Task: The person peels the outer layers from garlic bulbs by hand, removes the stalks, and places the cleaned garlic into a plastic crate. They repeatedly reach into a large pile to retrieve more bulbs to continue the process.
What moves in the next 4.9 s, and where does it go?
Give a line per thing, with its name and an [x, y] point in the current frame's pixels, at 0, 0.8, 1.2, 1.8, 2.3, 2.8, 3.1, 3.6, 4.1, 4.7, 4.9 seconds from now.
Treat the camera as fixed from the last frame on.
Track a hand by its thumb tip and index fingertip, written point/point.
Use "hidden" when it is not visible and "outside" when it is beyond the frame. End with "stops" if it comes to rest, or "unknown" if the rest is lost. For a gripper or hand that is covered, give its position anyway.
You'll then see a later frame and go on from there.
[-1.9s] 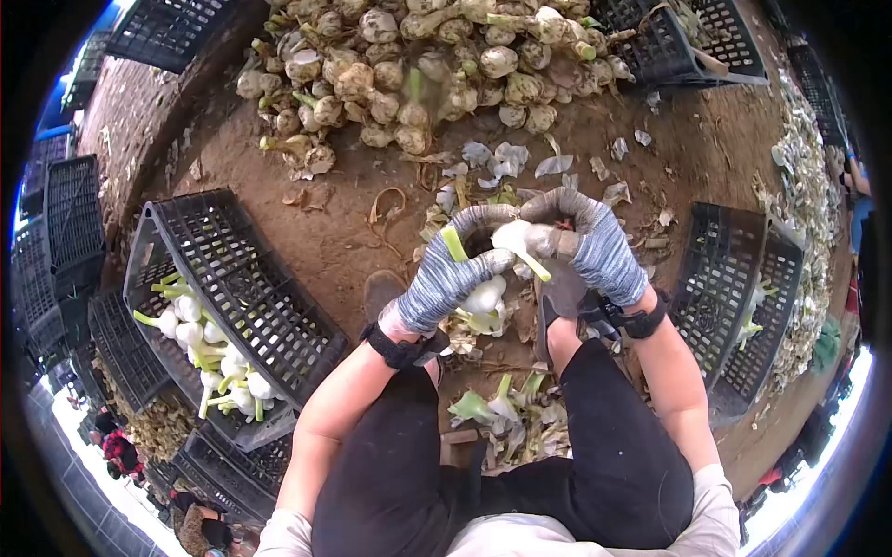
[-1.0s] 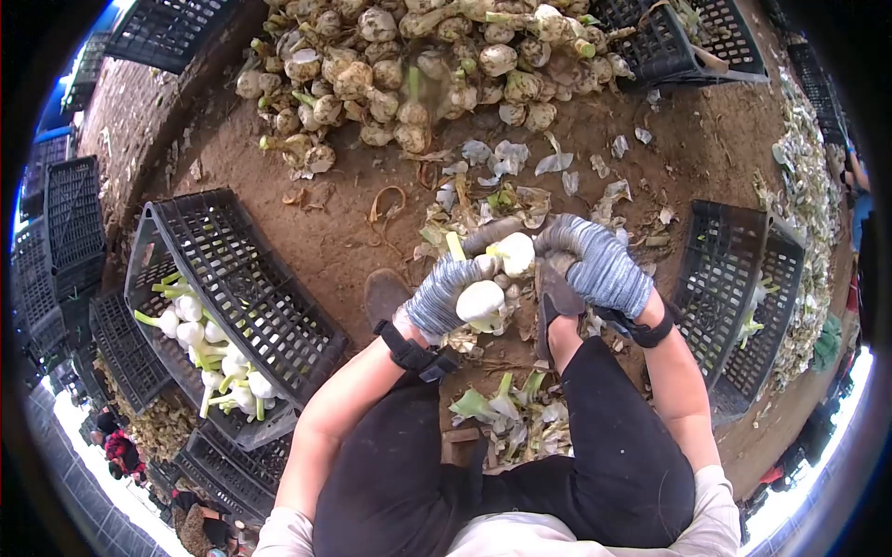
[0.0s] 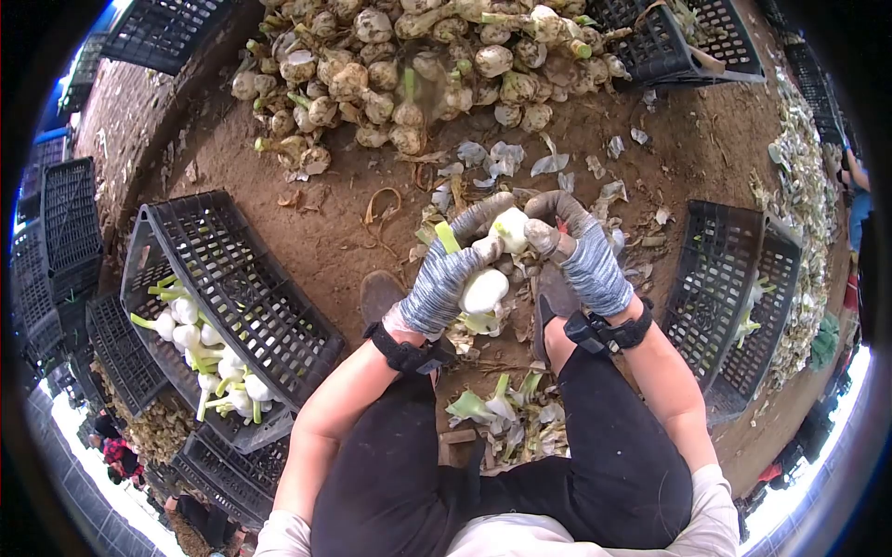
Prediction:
large peeled garlic bulb: [484, 290] [461, 290] [467, 286] [484, 304] hidden hidden hidden hidden hidden hidden hidden
white garlic bulb with thin stalk: [510, 230] [491, 228] [498, 232] [520, 241] hidden hidden hidden hidden hidden hidden hidden
garlic bulb with thick stalk: hidden hidden hidden hidden hidden hidden [508, 128] [478, 157] [474, 163] [462, 176] [467, 182]
left hand: [501, 243]/[504, 202] [466, 232]/[500, 210] [466, 229]/[499, 205] [512, 246]/[509, 202] [176, 384]/[129, 342] [521, 248]/[507, 179] [517, 177]/[467, 109] [469, 162]/[471, 127] [486, 190]/[460, 125] [429, 152]/[459, 156] [504, 191]/[468, 158]
right hand: [534, 227]/[527, 211] [564, 215]/[556, 202] [536, 230]/[524, 219] [521, 249]/[506, 208] [759, 286]/[772, 263] [535, 10]/[539, 5] [529, 104]/[524, 104] [528, 172]/[510, 159] [517, 168]/[511, 156] [488, 190]/[482, 161] [499, 197]/[491, 182]

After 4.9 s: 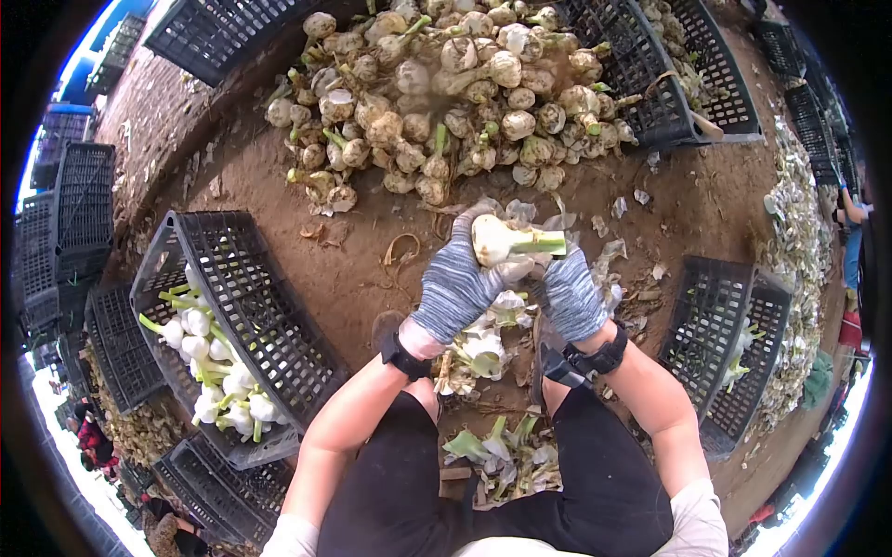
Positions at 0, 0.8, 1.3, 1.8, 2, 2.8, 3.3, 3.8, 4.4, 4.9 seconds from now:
garlic bulb with thick stalk: [493, 240] [505, 261] [477, 227] [247, 288] [159, 387] [195, 383] stops
round garlic bulb with stalk: [517, 123] [517, 123] [517, 123] [517, 123] [517, 125] [509, 249] [509, 255] [512, 257] [500, 272] [497, 259]
left hand: [527, 252]/[497, 219] [504, 253]/[497, 231] [449, 225]/[461, 220] [232, 319]/[254, 245] [213, 424]/[200, 310] [524, 281]/[501, 218] [520, 278]/[507, 227] [525, 284]/[508, 226] [480, 228]/[508, 271] [518, 273]/[485, 226]
right hand: [521, 255]/[513, 241] [548, 265]/[540, 238] [551, 369]/[529, 354] [542, 208]/[543, 172] [531, 134]/[518, 101] [524, 238]/[520, 222] [537, 258]/[532, 243] [538, 251]/[529, 236] [538, 288]/[530, 256] [520, 269]/[515, 250]

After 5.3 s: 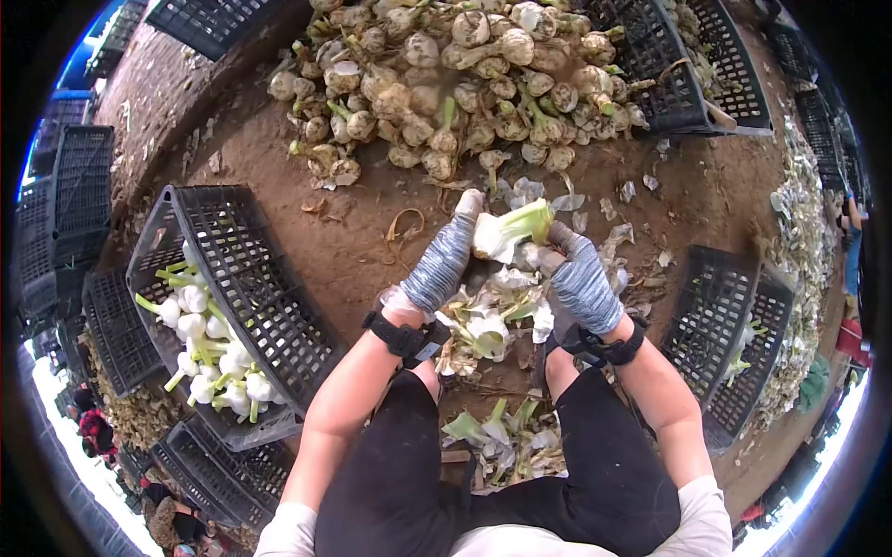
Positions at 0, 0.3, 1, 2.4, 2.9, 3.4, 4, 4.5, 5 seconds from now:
round garlic bulb with stalk: [492, 235] [489, 235] [508, 240] [525, 260] [511, 233] [516, 234] [709, 286] hidden hidden
garlic bulb with green stalk: [445, 141] [445, 141] [445, 141] [445, 141] [445, 141] [445, 141] [445, 141] [467, 173] [548, 237]
small red-handled knife: hidden hidden hidden hidden [559, 249] [554, 269] hidden hidden hidden
left hand: [479, 195]/[503, 232] [496, 222]/[503, 219] [495, 230]/[488, 210] [514, 266]/[513, 241] [482, 233]/[494, 226] [494, 227]/[494, 229] [474, 179]/[430, 152] [480, 185]/[466, 153] [539, 264]/[534, 217]
right hand: [530, 253]/[523, 233] [531, 241]/[526, 221] [543, 235]/[539, 223] [559, 252]/[551, 226] [532, 250]/[538, 230] [534, 253]/[536, 229] [738, 288]/[714, 261] [597, 245]/[585, 229] [568, 225]/[550, 224]

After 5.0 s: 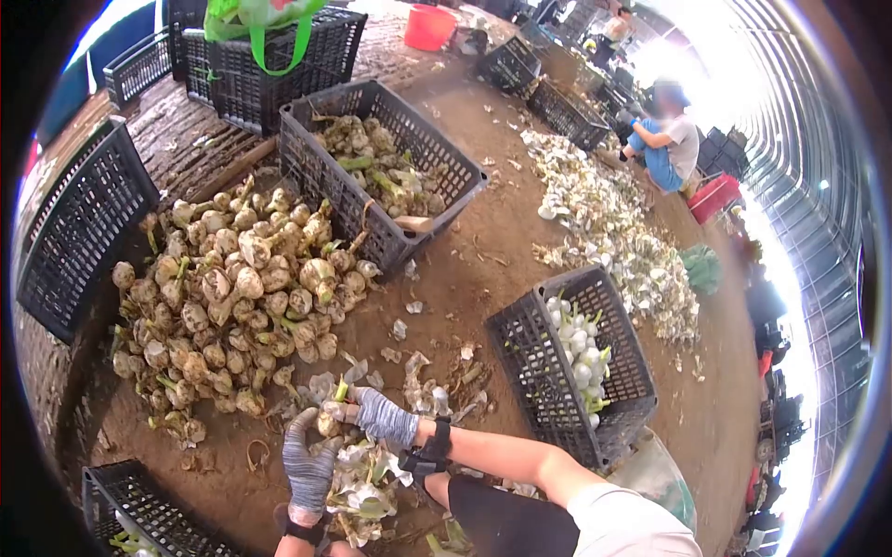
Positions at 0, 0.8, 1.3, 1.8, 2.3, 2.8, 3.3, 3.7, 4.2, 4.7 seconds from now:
garlic bulb with green stalk: [329, 422] [310, 432] [300, 433] [305, 432] [318, 434] [317, 440] [322, 439] [318, 437] [319, 437] [330, 434]
small red-handled knife: hidden hidden hidden hidden hidden [365, 399] [362, 407] [359, 413] [356, 422] [368, 406]
left hand: [338, 441]/[313, 413] [289, 419]/[320, 426] [304, 439]/[302, 409] [314, 438]/[303, 422] [319, 442]/[309, 424] [320, 447]/[310, 433] [323, 439]/[316, 423] [335, 450]/[315, 419] [338, 450]/[316, 420] [340, 449]/[325, 420]
right hand: [329, 409]/[324, 413] [338, 426]/[328, 420] [336, 411]/[325, 408] [344, 406]/[333, 400] [331, 422]/[326, 415] [351, 407]/[343, 396] [331, 434]/[322, 422] [337, 420]/[329, 419] [336, 434]/[331, 417] [353, 414]/[345, 407]

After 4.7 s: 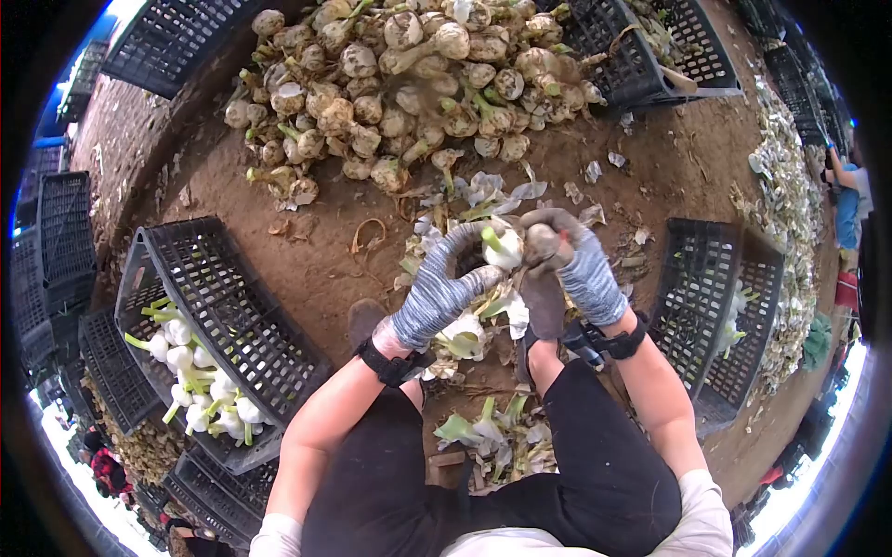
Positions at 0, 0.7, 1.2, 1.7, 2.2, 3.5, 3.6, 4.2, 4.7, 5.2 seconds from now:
small red-handled knife: [561, 237] [586, 222] hidden hidden hidden [554, 246] [553, 243] hidden hidden hidden
left hand: [502, 273]/[496, 227] [503, 264]/[497, 239] [506, 269]/[511, 247] [500, 259]/[496, 238] [460, 248]/[467, 228] [491, 248]/[491, 228] [496, 251]/[496, 230] [496, 255]/[500, 240] [474, 238]/[490, 229] [490, 240]/[495, 238]
right hand: [536, 237]/[527, 223] [554, 224]/[554, 217] [551, 237]/[540, 234] [559, 248]/[552, 232] [558, 240]/[546, 239] [529, 240]/[526, 236] [530, 240]/[530, 234] [543, 244]/[541, 236] [561, 243]/[552, 212] [541, 238]/[539, 223]

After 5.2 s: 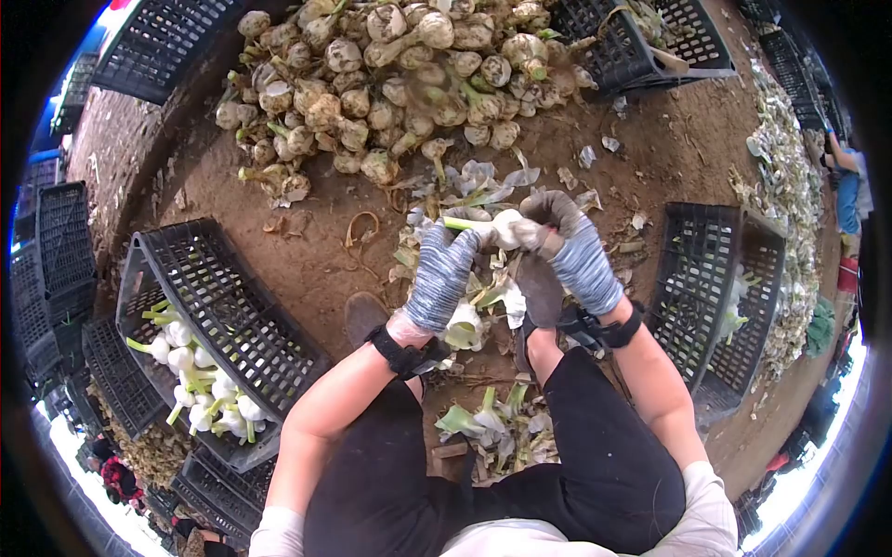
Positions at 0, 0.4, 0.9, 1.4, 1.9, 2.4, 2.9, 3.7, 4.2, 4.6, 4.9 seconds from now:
garlic bulb with green stalk: [507, 228] [505, 234] [746, 283] hidden hidden hidden hidden hidden hidden hidden hidden
small garlic bulb with stalk: [435, 149] [435, 149] [435, 144] [465, 171] [500, 204] [477, 207] [475, 210] [469, 206] [472, 199] [460, 194] [451, 206]
small red-handled knife: hidden [557, 229] hidden hidden hidden hidden hidden hidden hidden [540, 214] hidden
left hand: [479, 228]/[485, 226] [478, 228]/[483, 228] [439, 172]/[454, 144] [415, 177]/[428, 154] [494, 245]/[494, 207] [495, 240]/[466, 196] [483, 232]/[478, 195] [469, 224]/[480, 189] [464, 216]/[457, 192] [434, 191]/[433, 152] [431, 204]/[448, 172]
right hand: [530, 224]/[528, 209] [530, 229]/[534, 215] [755, 290]/[731, 252] [522, 224]/[517, 230] [494, 200]/[490, 197] [501, 192]/[492, 185] [517, 213]/[504, 198] [521, 205]/[505, 194] [540, 174]/[529, 167] [522, 205]/[518, 145] [510, 243]/[498, 228]

